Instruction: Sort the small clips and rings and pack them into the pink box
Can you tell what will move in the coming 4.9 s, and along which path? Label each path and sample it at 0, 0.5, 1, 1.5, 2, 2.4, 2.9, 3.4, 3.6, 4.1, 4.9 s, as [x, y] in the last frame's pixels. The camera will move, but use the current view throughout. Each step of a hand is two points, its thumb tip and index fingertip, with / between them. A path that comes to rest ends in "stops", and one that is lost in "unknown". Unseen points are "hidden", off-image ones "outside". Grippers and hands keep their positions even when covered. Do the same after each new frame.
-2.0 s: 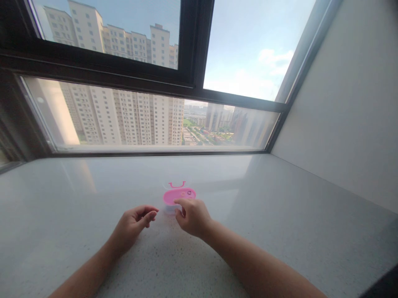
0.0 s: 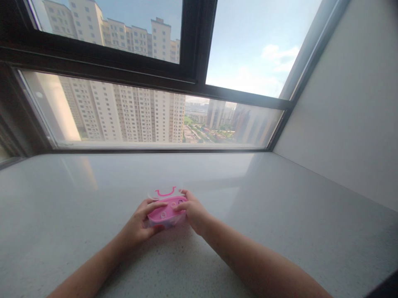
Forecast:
left hand: [163, 224]/[168, 205] [163, 224]/[168, 207] [163, 225]/[167, 202] [162, 224]/[161, 198] [163, 225]/[164, 200] [159, 220]/[155, 199] [158, 220]/[160, 205] [159, 218]/[161, 210] [158, 217]/[161, 211] [158, 217]/[161, 212] [156, 217]/[162, 208]
right hand: [175, 209]/[178, 192] [175, 209]/[177, 192] [177, 201]/[176, 195] [181, 199]/[178, 194] [181, 199]/[178, 193] [182, 199]/[177, 192] [185, 193]/[176, 191] [175, 204]/[172, 190] [175, 203]/[169, 195] [168, 231]/[164, 202] [166, 221]/[163, 201]

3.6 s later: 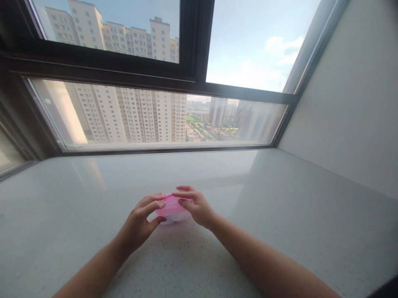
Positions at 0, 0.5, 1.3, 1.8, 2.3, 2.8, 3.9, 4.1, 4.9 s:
pink box with clear hinged lid: [174, 209] [174, 208] [172, 207] [227, 174] stops
left hand: [164, 215]/[166, 209] [164, 214]/[167, 209] [162, 214]/[167, 205] [157, 214]/[164, 196] [157, 205]/[155, 201] [166, 219]/[162, 226] stops
right hand: [180, 201]/[173, 193] [174, 227]/[169, 200] [172, 218]/[168, 199] [222, 177]/[224, 167] [193, 191]/[194, 190] [175, 218]/[177, 218] stops

